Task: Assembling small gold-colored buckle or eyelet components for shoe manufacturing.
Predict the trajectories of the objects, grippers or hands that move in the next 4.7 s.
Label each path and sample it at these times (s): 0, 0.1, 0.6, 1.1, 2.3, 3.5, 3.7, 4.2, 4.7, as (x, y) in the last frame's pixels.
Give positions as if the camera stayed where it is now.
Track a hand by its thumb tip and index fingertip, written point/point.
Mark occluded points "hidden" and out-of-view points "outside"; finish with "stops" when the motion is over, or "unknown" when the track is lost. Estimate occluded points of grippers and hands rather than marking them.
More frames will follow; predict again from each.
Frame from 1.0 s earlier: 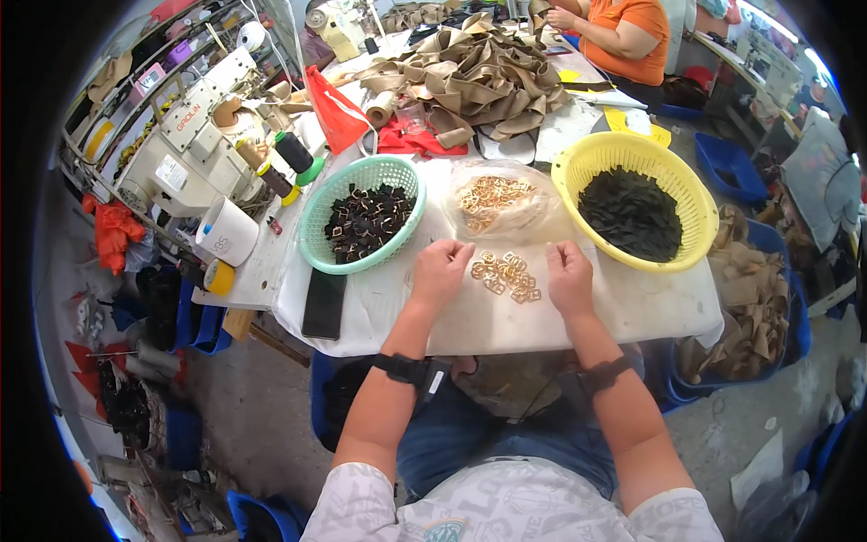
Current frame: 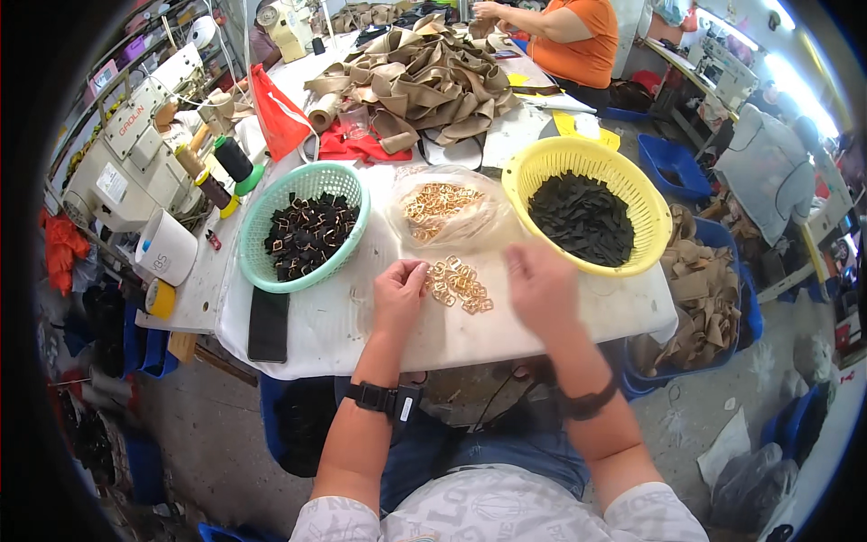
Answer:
small gold buckle: hidden hidden hidden (431, 265) (432, 269) (448, 277) stops
left hand: (425, 265)/(428, 267) (423, 266)/(427, 268) (427, 265)/(430, 267) (426, 264)/(432, 261) (424, 272)/(433, 267) (441, 280)/(447, 281) stops
right hand: (511, 253)/(516, 252) (563, 227)/(561, 224) (615, 249)/(616, 243) (631, 232)/(631, 227) (468, 285)/(465, 278) (463, 289)/(461, 284) stops

